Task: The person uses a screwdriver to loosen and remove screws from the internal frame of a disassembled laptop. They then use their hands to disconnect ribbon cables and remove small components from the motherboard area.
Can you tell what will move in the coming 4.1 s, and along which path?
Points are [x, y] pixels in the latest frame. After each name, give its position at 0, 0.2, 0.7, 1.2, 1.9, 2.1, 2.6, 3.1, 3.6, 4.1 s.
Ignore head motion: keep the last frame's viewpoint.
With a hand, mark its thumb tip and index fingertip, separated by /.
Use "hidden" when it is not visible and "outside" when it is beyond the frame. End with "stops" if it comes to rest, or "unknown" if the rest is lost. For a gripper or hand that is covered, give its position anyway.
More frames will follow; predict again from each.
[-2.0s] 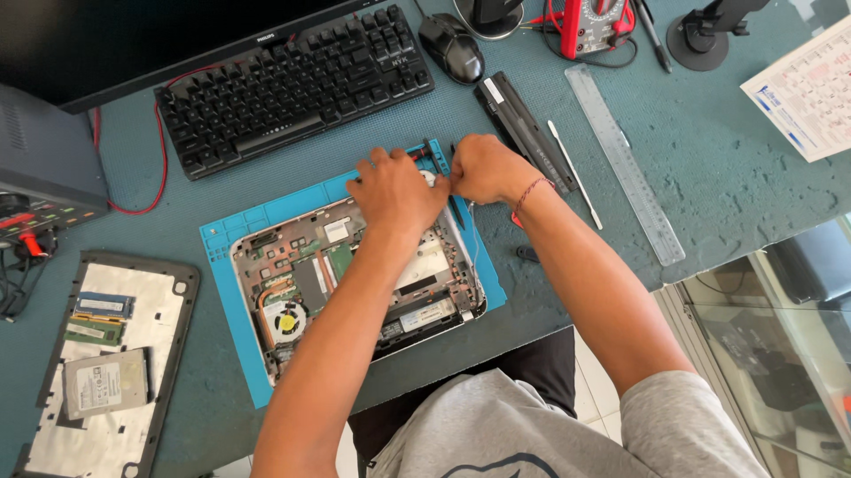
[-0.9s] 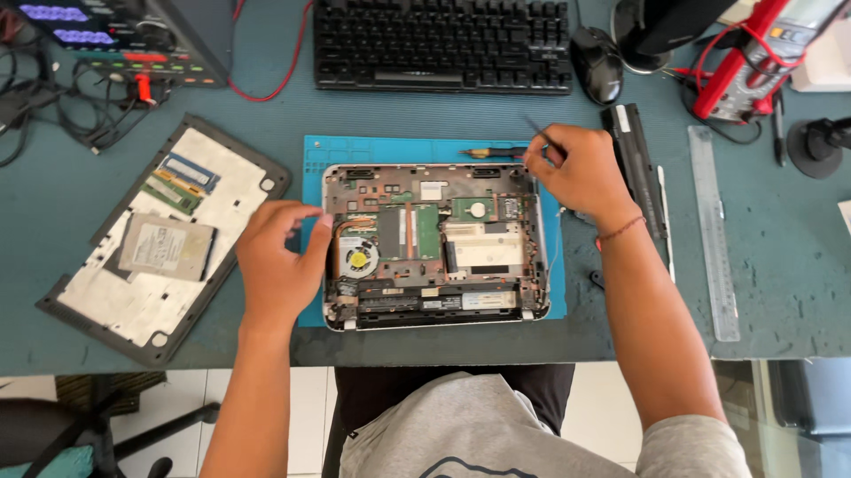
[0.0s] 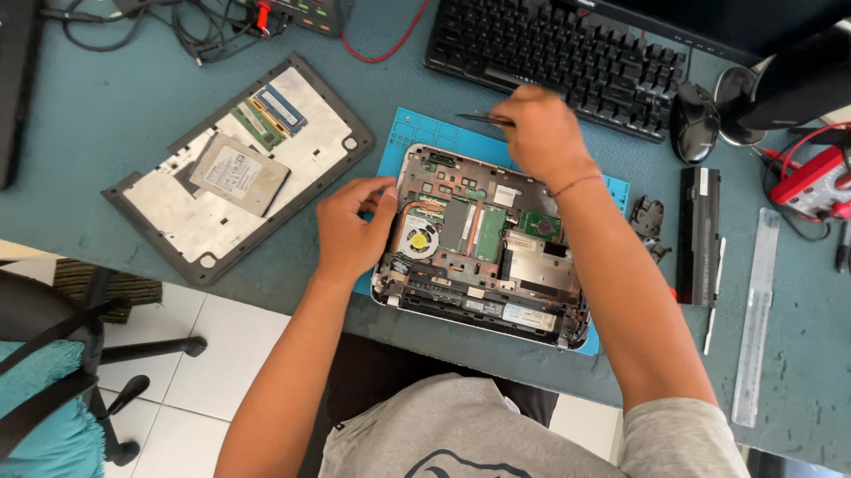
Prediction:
black tweezers: [495, 121] [491, 115] [429, 219] [465, 204] [490, 269] [461, 285] [457, 288] [455, 290] [459, 284] [476, 274]
small red and black screwdriver with gold tip: [515, 134] [501, 123] [518, 128] stops
left hand: [394, 195]/[395, 180] [391, 195]/[394, 184] [376, 253]/[381, 235] [383, 313]/[374, 306] [387, 300]/[383, 301] [386, 298]/[381, 302] [391, 297]/[383, 294] [389, 290]/[388, 283] [389, 296]/[387, 290] [394, 279]/[402, 269]
right hand: [510, 124]/[492, 117] [495, 130]/[495, 116] [442, 227]/[414, 216] [471, 210]/[454, 188] [455, 268]/[441, 270] [444, 290]/[431, 285] [438, 291]/[427, 289] [439, 290]/[430, 284] [441, 283]/[433, 279] [460, 270]/[451, 273]

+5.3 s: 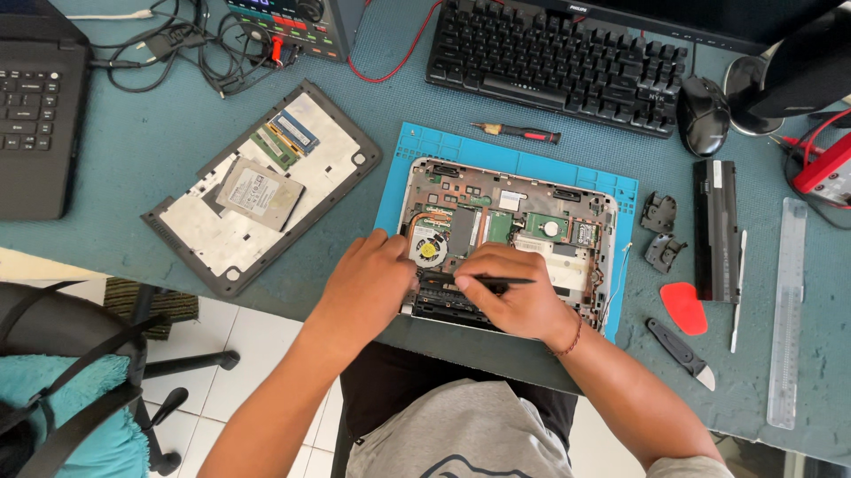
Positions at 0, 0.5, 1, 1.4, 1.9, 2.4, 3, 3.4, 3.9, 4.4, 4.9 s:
left hand: [413, 282]/[402, 285] [407, 264]/[408, 267] [395, 264]/[409, 258] [395, 265]/[408, 260] [405, 270]/[401, 269] [407, 268]/[395, 275] [406, 273]/[397, 277] [411, 266]/[402, 277] [415, 284]/[400, 285] [412, 278]/[404, 288] [412, 289]/[405, 289]
right hand: [460, 275]/[453, 279] [453, 288]/[441, 290] [459, 278]/[449, 284] [459, 280]/[450, 283] [469, 264]/[458, 272] [466, 260]/[455, 268] [447, 264]/[438, 263] [460, 267]/[445, 270] [463, 267]/[453, 275] [463, 275]/[451, 287] [467, 275]/[448, 274]

